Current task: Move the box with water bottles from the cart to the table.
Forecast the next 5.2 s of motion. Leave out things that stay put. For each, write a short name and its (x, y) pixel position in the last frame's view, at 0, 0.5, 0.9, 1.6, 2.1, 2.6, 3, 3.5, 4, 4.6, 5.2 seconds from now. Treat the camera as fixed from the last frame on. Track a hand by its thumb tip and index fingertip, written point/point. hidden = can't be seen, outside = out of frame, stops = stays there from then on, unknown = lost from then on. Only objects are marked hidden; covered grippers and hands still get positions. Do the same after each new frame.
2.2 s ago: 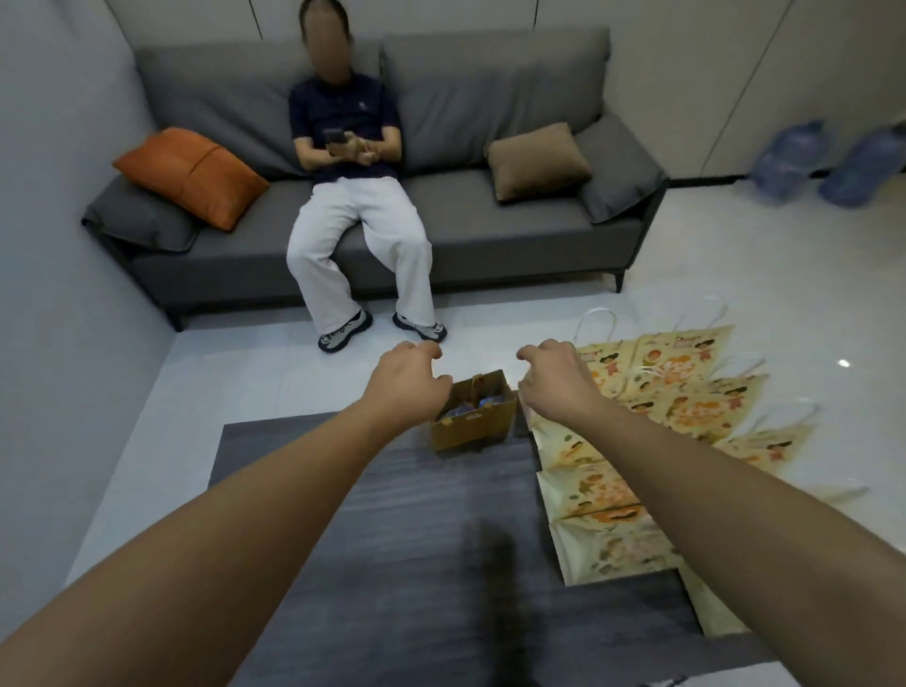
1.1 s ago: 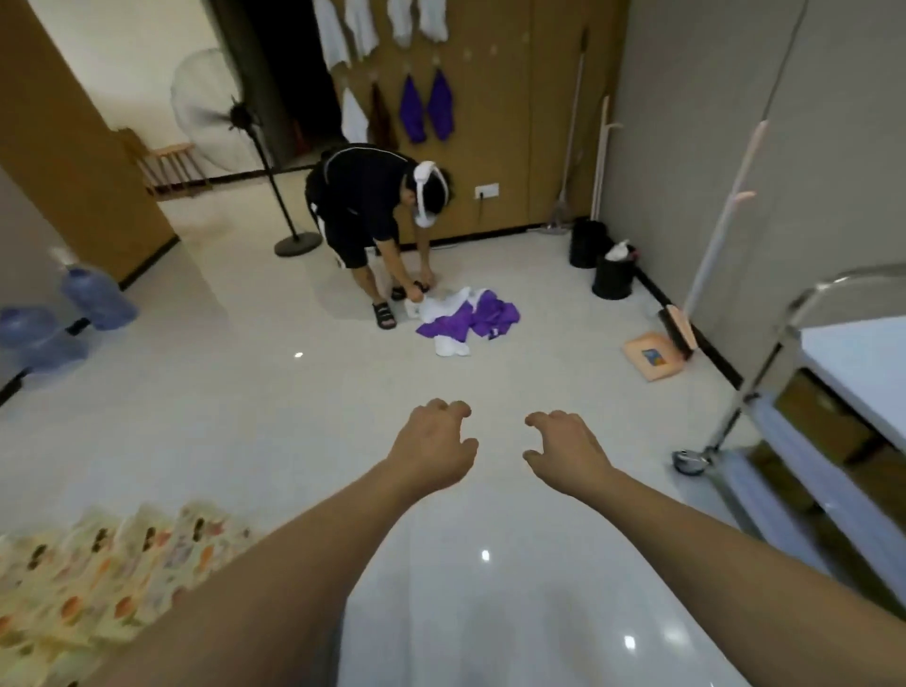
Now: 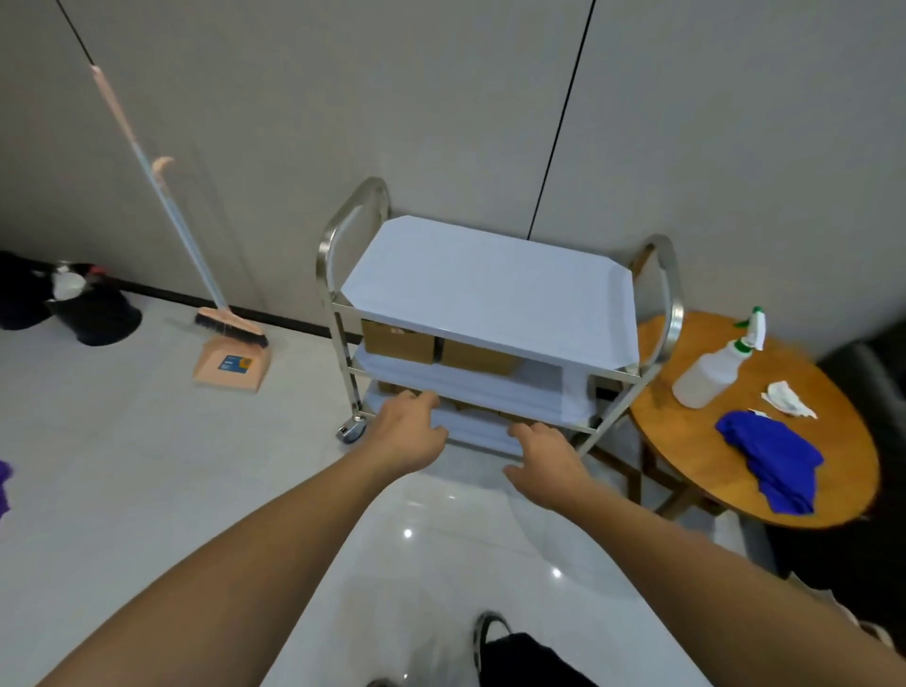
brown paper bag with water bottle: (478, 357) (478, 357) (472, 354) (473, 379) (475, 376) (463, 383) (527, 481) outside hidden hidden hidden
left hand: (444, 424)/(437, 399) (453, 401)/(445, 388) (447, 391)/(442, 379) (450, 375)/(447, 375) (442, 368)/(441, 373) (444, 358)/(444, 362) (527, 356)/(520, 349) outside unknown
right hand: (504, 465)/(512, 428) (475, 406)/(481, 383) (484, 375)/(491, 352) (475, 399)/(474, 393) (463, 400)/(460, 380) (476, 364)/(481, 374) (557, 408)/(564, 426) outside unknown

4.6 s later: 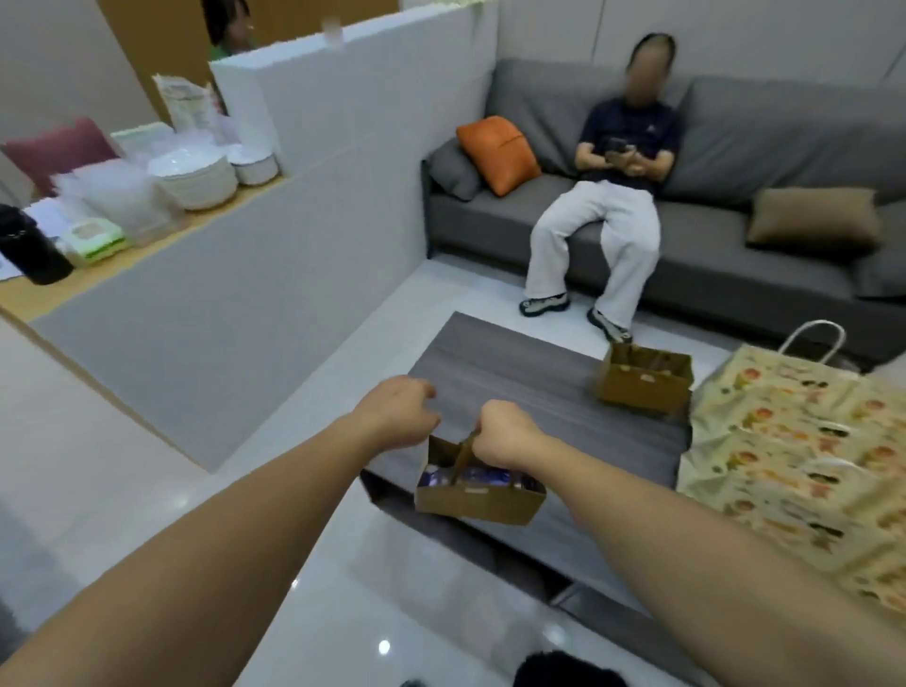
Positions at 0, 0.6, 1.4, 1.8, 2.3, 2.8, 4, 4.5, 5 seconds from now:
brown paper bag with water bottle: (478, 489) (600, 452) (648, 373) (649, 362) (669, 401) stops
left hand: (439, 407)/(430, 384) (569, 388)/(565, 371) (607, 367)/(600, 360) (626, 355)/(622, 351) (811, 432)/(823, 418) unknown
right hand: (481, 441)/(484, 448) (610, 420)/(606, 422) (651, 377)/(650, 379) (654, 368)/(659, 365) (807, 486)/(849, 485) outside unknown

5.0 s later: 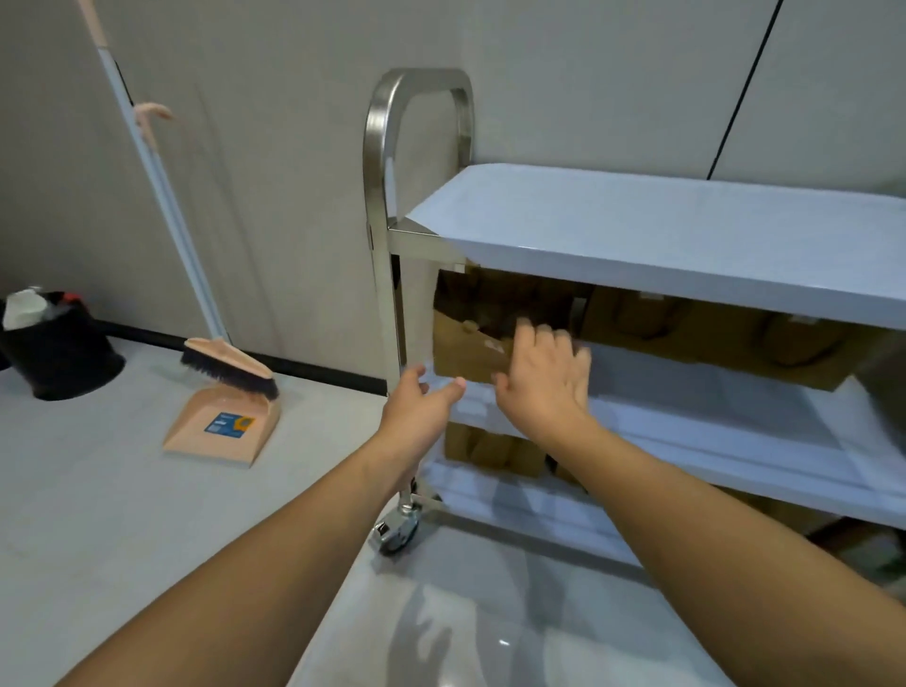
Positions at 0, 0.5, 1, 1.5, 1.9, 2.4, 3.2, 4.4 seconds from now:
brown paper bag with water bottle: (495, 333) (493, 376) (505, 400) (578, 436) hidden hidden hidden hidden
left hand: (460, 376)/(424, 361) (425, 396)/(422, 380) (420, 437)/(426, 410) (487, 264)/(481, 276) unknown
right hand: (500, 366)/(523, 316) (503, 439)/(495, 432) (508, 441)/(507, 447) (633, 290)/(654, 258) unknown

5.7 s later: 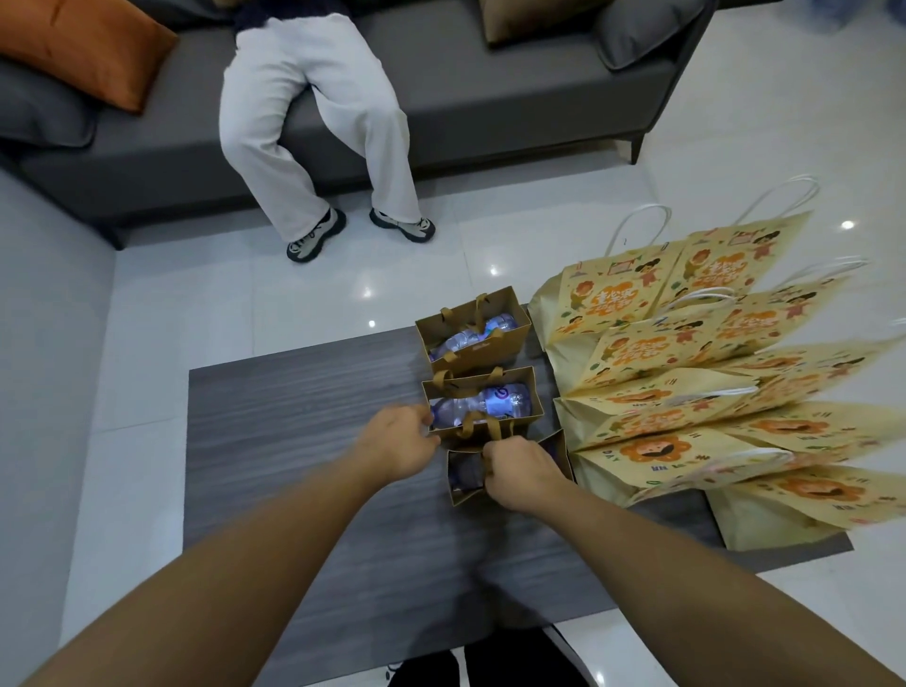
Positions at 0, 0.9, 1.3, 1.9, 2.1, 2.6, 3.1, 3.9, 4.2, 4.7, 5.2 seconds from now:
left hand: (438, 432)/(433, 416) (500, 469)/(489, 479) outside unknown
right hand: (485, 471)/(482, 466) (558, 521)/(569, 481) outside unknown

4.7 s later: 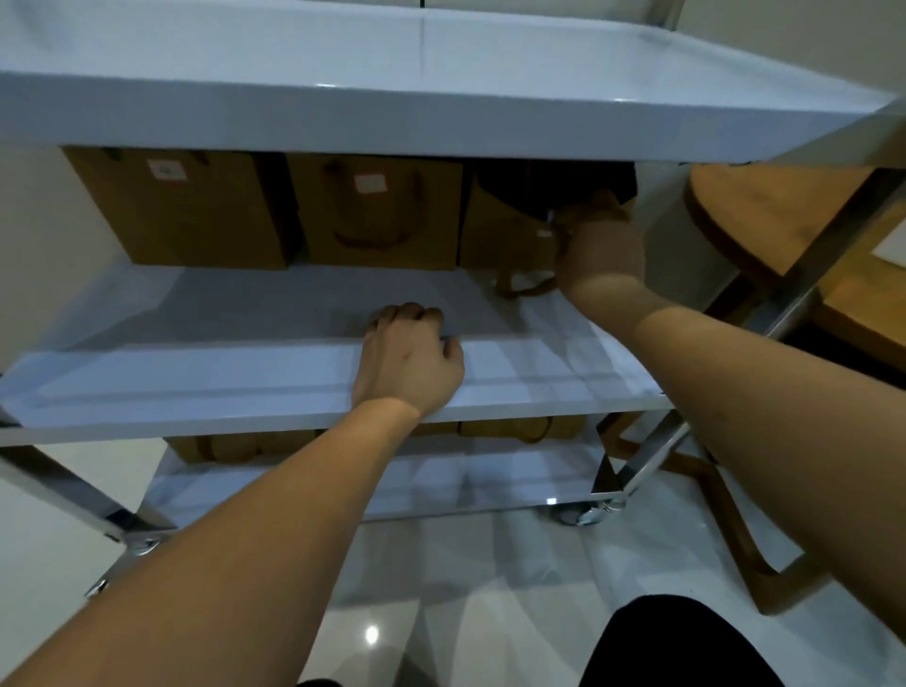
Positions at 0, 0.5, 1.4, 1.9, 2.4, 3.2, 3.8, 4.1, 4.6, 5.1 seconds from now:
brown paper bag with water bottle: (545, 224) (587, 299) (598, 322) (460, 551) hidden hidden hidden hidden hidden hidden
left hand: (453, 333)/(438, 321) (504, 273)/(486, 273) (487, 378)/(459, 384) (204, 367)/(245, 383) unknown
right hand: (569, 230)/(561, 218) (615, 365)/(597, 350) (700, 376)/(663, 313) (549, 659)/(516, 683) unknown

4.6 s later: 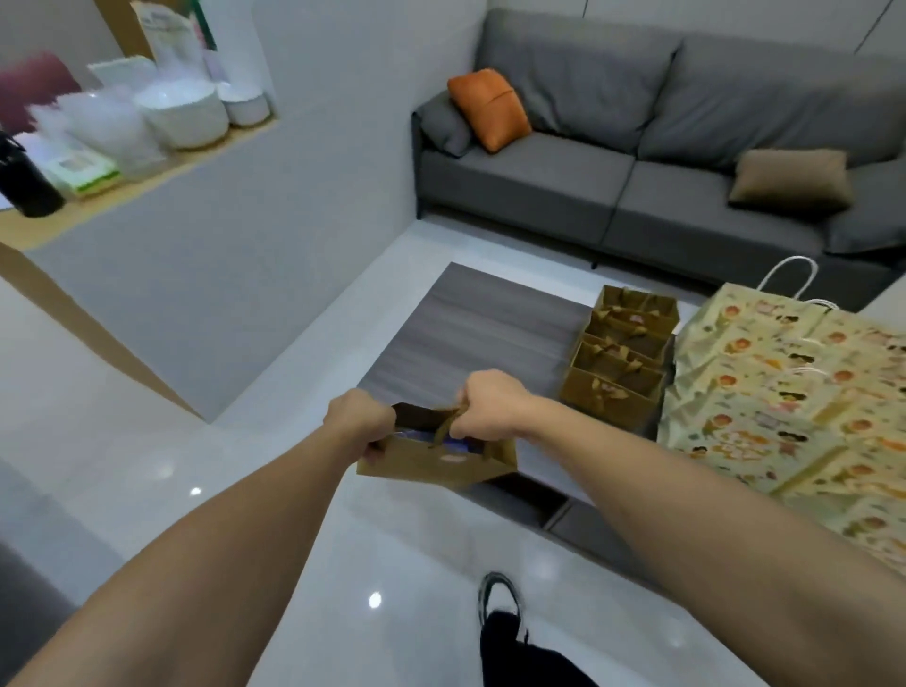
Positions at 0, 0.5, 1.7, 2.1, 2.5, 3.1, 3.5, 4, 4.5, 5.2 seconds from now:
brown paper bag with water bottle: (436, 449) (511, 366) (595, 398) (598, 390) (607, 385) (596, 397) (596, 397) hidden hidden hidden
left hand: (379, 419)/(380, 424) (464, 347)/(457, 350) (562, 382)/(564, 377) (558, 361)/(560, 351) (573, 339)/(576, 327) (665, 256)/(675, 247) outside unknown
right hand: (457, 430)/(478, 428) (507, 327)/(511, 324) (596, 378)/(601, 379) (603, 373)/(613, 375) (611, 367)/(621, 362) (686, 340)/(702, 329) (861, 469)/outside unknown

